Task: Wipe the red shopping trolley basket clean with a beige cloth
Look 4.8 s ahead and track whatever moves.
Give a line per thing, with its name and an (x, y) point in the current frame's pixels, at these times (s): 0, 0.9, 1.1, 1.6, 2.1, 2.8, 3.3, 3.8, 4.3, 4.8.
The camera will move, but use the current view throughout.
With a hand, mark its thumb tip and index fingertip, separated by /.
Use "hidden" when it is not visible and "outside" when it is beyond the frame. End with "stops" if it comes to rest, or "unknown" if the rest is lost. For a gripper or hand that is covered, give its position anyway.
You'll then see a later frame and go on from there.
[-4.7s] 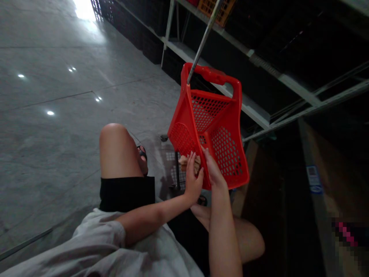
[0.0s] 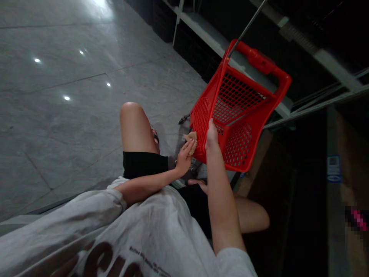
red shopping trolley: (228, 119) (227, 115) (227, 114) (224, 109) (221, 107) (213, 106) (217, 108) (227, 107) stops
beige cloth: (191, 141) (192, 111) (207, 82) (213, 75) (236, 134) (225, 137) (230, 158) (221, 144) (232, 146) (199, 139)
left hand: (190, 153)/(196, 142) (194, 110)/(197, 100) (208, 104)/(217, 92) (210, 91)/(210, 90) (230, 138)/(251, 119) (220, 137)/(214, 132) (218, 131)/(206, 128) (221, 142)/(211, 141) (214, 140)/(204, 139) (204, 129)/(193, 130)

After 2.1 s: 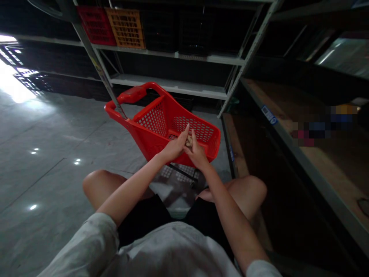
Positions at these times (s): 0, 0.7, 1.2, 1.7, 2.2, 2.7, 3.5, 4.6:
red shopping trolley: (164, 131) (162, 131) (166, 130) (170, 127) (171, 124) (174, 124) (183, 127) (196, 131)
beige cloth: (189, 141) (186, 146) (202, 159) (187, 153) (198, 148) (167, 162) (172, 147) (207, 144)
left hand: (188, 145)/(189, 125) (182, 149)/(177, 148) (176, 147)/(170, 149) (184, 153)/(179, 156) (179, 154)/(174, 159) (167, 152)/(161, 158) (168, 141)/(165, 145) (181, 137)/(172, 140)
right hand: (187, 143)/(191, 129) (185, 155)/(184, 147) (206, 163)/(198, 157) (186, 163)/(181, 156) (200, 152)/(195, 149) (172, 164)/(164, 160) (171, 155)/(169, 147) (209, 138)/(206, 135)

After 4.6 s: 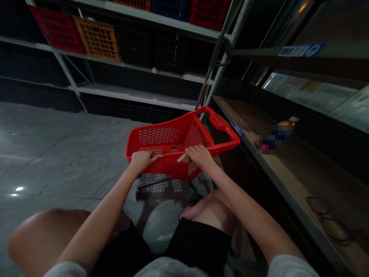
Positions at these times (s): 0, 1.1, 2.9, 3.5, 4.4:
red shopping trolley: (176, 146) (185, 149) (184, 149) (184, 148) (186, 147)
beige cloth: (187, 160) (205, 172) (181, 175) (183, 178) (169, 171)
left hand: (160, 154)/(151, 157) (175, 169)/(164, 170) (176, 169)/(169, 175) (167, 169)/(160, 175) (165, 163)/(158, 172)
right hand: (189, 154)/(186, 151) (193, 170)/(197, 159) (175, 178)/(178, 171) (170, 184)/(172, 180) (169, 175)/(169, 169)

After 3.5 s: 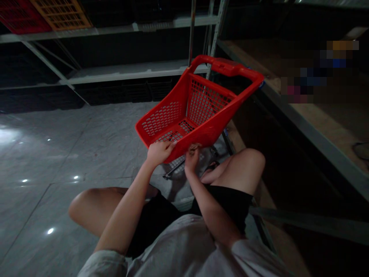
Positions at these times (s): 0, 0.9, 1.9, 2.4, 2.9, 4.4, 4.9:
red shopping trolley: (189, 117) (191, 115) (191, 116) (188, 117) (182, 117) (157, 113) (158, 116)
beige cloth: (194, 148) (178, 145) (172, 160) (178, 151) (188, 132) (194, 99) (177, 130)
left hand: (175, 143)/(170, 150) (172, 137)/(168, 147) (160, 135)/(169, 146) (156, 135)/(161, 148) (180, 127)/(180, 124) (169, 107)/(174, 113) (175, 113)/(180, 113)
right hand: (183, 156)/(184, 152) (178, 149)/(176, 143) (173, 162)/(167, 161) (181, 155)/(177, 153) (188, 137)/(184, 135) (199, 102)/(193, 97) (179, 134)/(175, 135)

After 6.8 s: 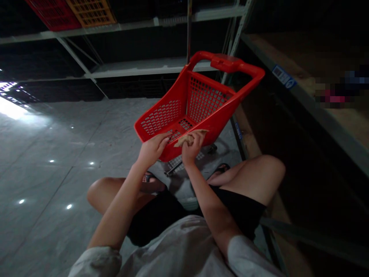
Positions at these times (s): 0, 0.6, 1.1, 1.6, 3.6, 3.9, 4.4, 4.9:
red shopping trolley: (190, 112) (193, 117) (192, 124) (192, 119) hidden (195, 118) stops
beige cloth: (191, 138) (186, 145) (178, 167) hidden (172, 157) (155, 138) (166, 153) (172, 159)
left hand: (167, 139)/(171, 136) (170, 143)/(173, 146) (172, 162)/(168, 149) unknown
right hand: (187, 145)/(186, 137) (184, 153)/(181, 148) (179, 168)/(179, 163) (160, 132)/(155, 129) unknown

